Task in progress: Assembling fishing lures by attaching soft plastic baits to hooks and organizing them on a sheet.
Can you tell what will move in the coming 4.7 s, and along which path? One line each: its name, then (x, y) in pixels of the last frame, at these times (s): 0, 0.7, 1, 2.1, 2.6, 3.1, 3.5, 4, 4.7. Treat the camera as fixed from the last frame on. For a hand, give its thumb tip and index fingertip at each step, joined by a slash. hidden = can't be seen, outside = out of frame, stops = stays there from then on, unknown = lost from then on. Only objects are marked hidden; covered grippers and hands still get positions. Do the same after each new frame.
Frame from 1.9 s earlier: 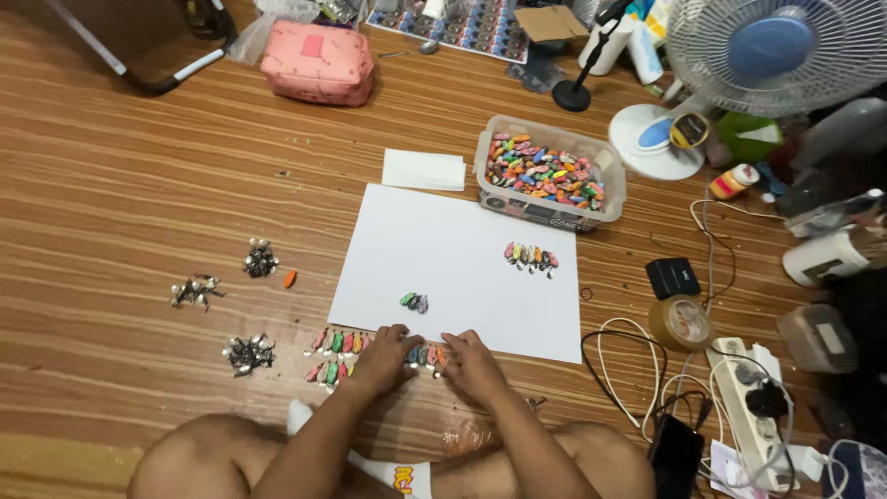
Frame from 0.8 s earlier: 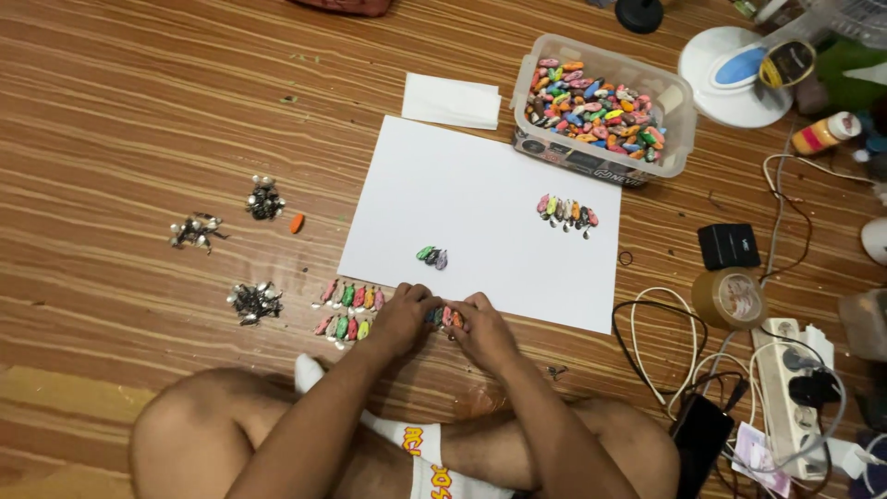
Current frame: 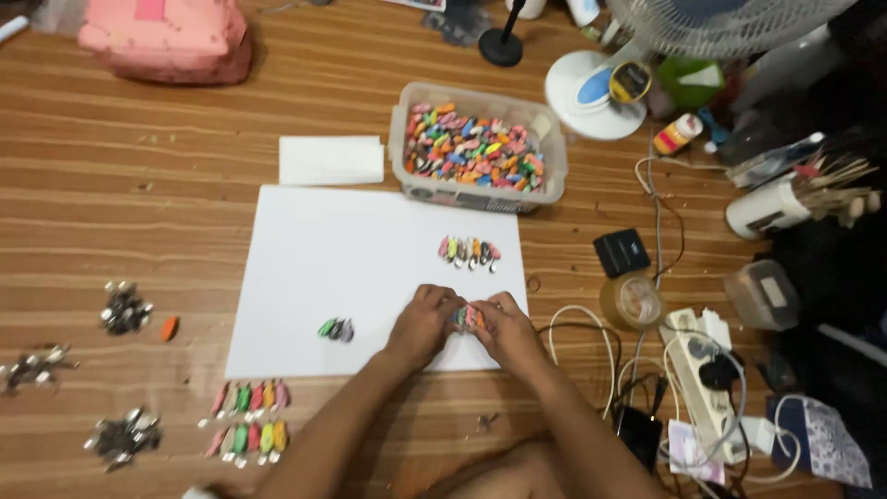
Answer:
row of lures with blue, yellow and orange bodies: (467, 319) (482, 291) (475, 291) (463, 291) (465, 291) stops
three lures, green, black and gray: (337, 330) (337, 330) (337, 330) (337, 330) (337, 330) (327, 328) (349, 325) (410, 306) (397, 307)
left hand: (453, 329)/(461, 306) (476, 301)/(478, 272) (460, 301)/(460, 275) (453, 292)/(455, 280) (443, 305)/(450, 283) (304, 349)/(321, 313) (339, 341)/(342, 324) (402, 322)/(403, 300) (212, 403)/(232, 368)
right hand: (472, 333)/(472, 307) (493, 304)/(490, 279) (482, 305)/(485, 275) (463, 304)/(466, 283) (461, 305)/(464, 276) (338, 347)/(342, 314) (348, 345)/(349, 315) (411, 325)/(412, 298) (303, 395)/(304, 358)

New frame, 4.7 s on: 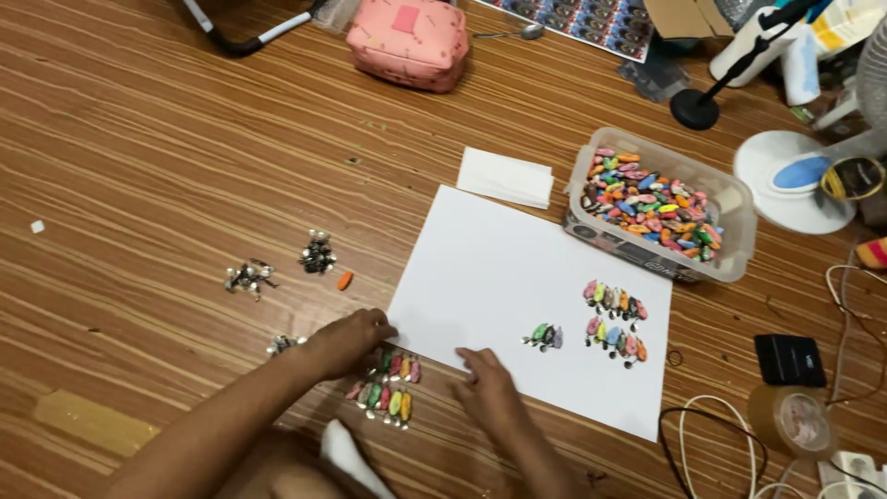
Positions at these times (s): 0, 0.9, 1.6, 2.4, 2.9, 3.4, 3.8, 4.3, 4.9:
row of lures with pink, green, orange and purple bodies: (396, 366) (394, 360) (399, 365) (398, 362) (461, 327) (545, 295) (562, 276) (559, 267) (553, 274)
left hand: (370, 359)/(392, 336) (381, 344)/(377, 347) (375, 368)/(389, 352) (376, 365)/(386, 354) (444, 330)/(449, 318) (522, 301)/(529, 286) (539, 284)/(549, 267) (522, 277)/(533, 256) (544, 265)/(535, 261)
right hand: (450, 385)/(456, 351) (403, 376)/(409, 353) (400, 378)/(402, 354) (400, 375)/(400, 352) (460, 341)/(466, 316) (539, 308)/(548, 287) (560, 290)/(568, 270) (552, 283)/(560, 261) (550, 284)/(553, 267)

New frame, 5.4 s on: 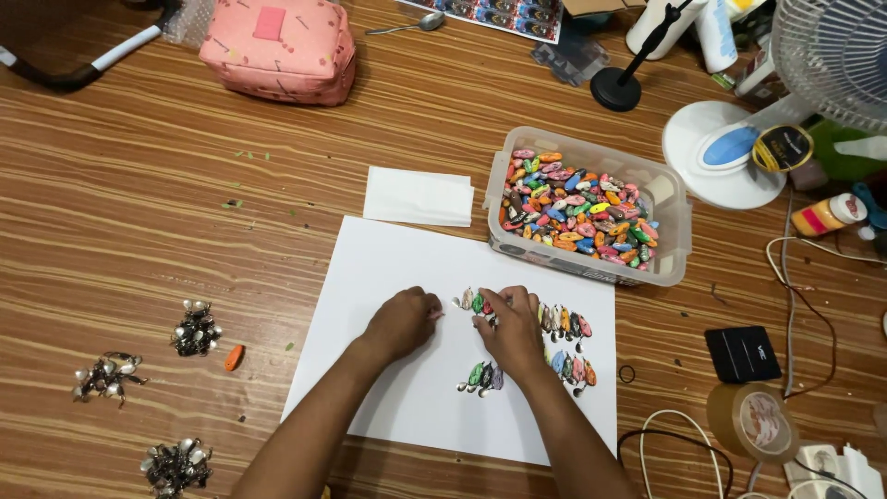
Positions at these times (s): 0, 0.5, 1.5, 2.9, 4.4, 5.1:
row of lures with pink, green, red and yellow bodies: outside outside outside (324, 473) (449, 336) (449, 333)
left hand: (429, 324)/(433, 314) (461, 298)/(459, 292) (301, 456)/(309, 446) (315, 471)/(327, 436) (428, 343)/(441, 320) (431, 349)/(440, 316)
right hand: (477, 322)/(480, 294) (467, 312)/(471, 289) outside/(346, 458) outside/(330, 461) (453, 359)/(455, 329) (453, 355)/(461, 324)

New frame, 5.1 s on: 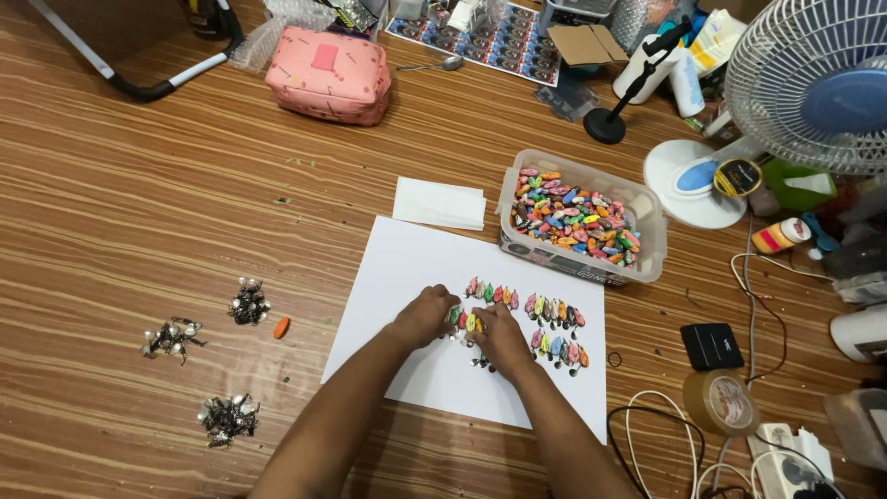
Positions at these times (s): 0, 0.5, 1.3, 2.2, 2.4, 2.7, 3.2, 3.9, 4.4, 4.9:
row of lures with pink, green, red and yellow bodies: (464, 320) (460, 320) (447, 317) (459, 321) stops
large bunch of metal hooks with blades: (227, 417) (227, 417) (227, 417) (227, 417) (227, 417) (227, 417) (227, 417) (222, 428) (237, 415) (319, 357)
left hand: (450, 331)/(457, 304) (438, 333)/(441, 305) (432, 326)/(436, 308) (381, 371)/(378, 344) (393, 389)/(390, 354) (411, 404)/(411, 366) (355, 401)/(355, 361) (222, 453)/(211, 399) (238, 432)/(241, 401) (317, 368)/(322, 339)
right hand: (468, 337)/(475, 312) (472, 338)/(480, 313) (446, 328)/(451, 307) (513, 393)/(520, 371) (502, 403)/(510, 378) (485, 412)/(494, 384) (393, 389)/(403, 359) (245, 445)/(236, 397) (243, 430)/(241, 400) (328, 365)/(329, 343)

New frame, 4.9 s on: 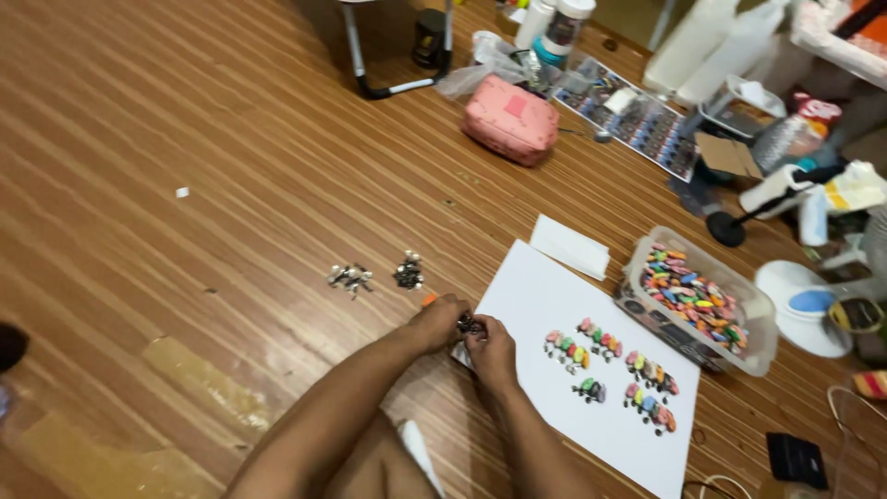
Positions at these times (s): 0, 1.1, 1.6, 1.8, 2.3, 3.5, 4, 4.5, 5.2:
large bunch of metal hooks with blades: (470, 327) hidden (503, 336) stops
compact bunch of metal hooks with blades: (407, 270) (414, 266) (417, 271) (418, 267) (476, 264) (515, 275) (516, 269) stops
small loose bunch of metal hooks with blades: (351, 279) (351, 279) (351, 279) (351, 279) (351, 279) (351, 279) (351, 279) (351, 279) (369, 272)
left hand: (457, 337)/(467, 316) (415, 291)/(417, 259) (405, 283)/(408, 255) (406, 244)/(414, 255) (471, 242)/(472, 251) (500, 278)/(505, 259) (507, 273)/(513, 256) (399, 269)/(402, 249) (362, 283)/(366, 262)
right hand: (469, 338)/(475, 320) (447, 300)/(452, 273) (419, 285)/(419, 260) (420, 281)/(419, 261) (479, 274)/(476, 256) (526, 280)/(528, 278) (520, 277)/(530, 257) (430, 271)/(435, 248) (372, 284)/(369, 266)

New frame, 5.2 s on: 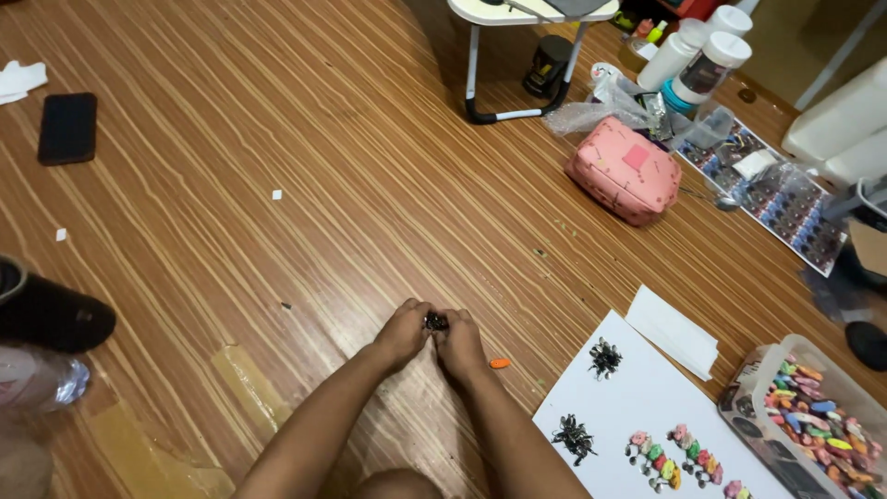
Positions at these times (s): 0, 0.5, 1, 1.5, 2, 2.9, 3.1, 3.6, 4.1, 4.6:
small loose bunch of metal hooks with blades: (435, 322) (536, 325) (661, 373) stops
single metal hook with silver blade: hidden hidden (469, 328) (469, 328) (469, 328) (482, 338) (517, 338) (661, 374) hidden hidden
left hand: (426, 335)/(435, 313) (523, 330)/(535, 316) (644, 377)/(656, 366) (648, 372)/(661, 359) (622, 369)/(634, 354) (476, 344)/(483, 336) (508, 341)/(515, 330) (642, 381)/(657, 367) (563, 342)/(577, 330) (516, 364)/(517, 359)
right hand: (436, 337)/(437, 315) (535, 336)/(540, 320) (657, 386)/(666, 369) (669, 391)/(679, 387) (631, 373)/(638, 361) (484, 350)/(485, 341) (518, 348)/(520, 343) (665, 387)/(665, 382) (617, 376)/(621, 363) (534, 385)/(535, 368)

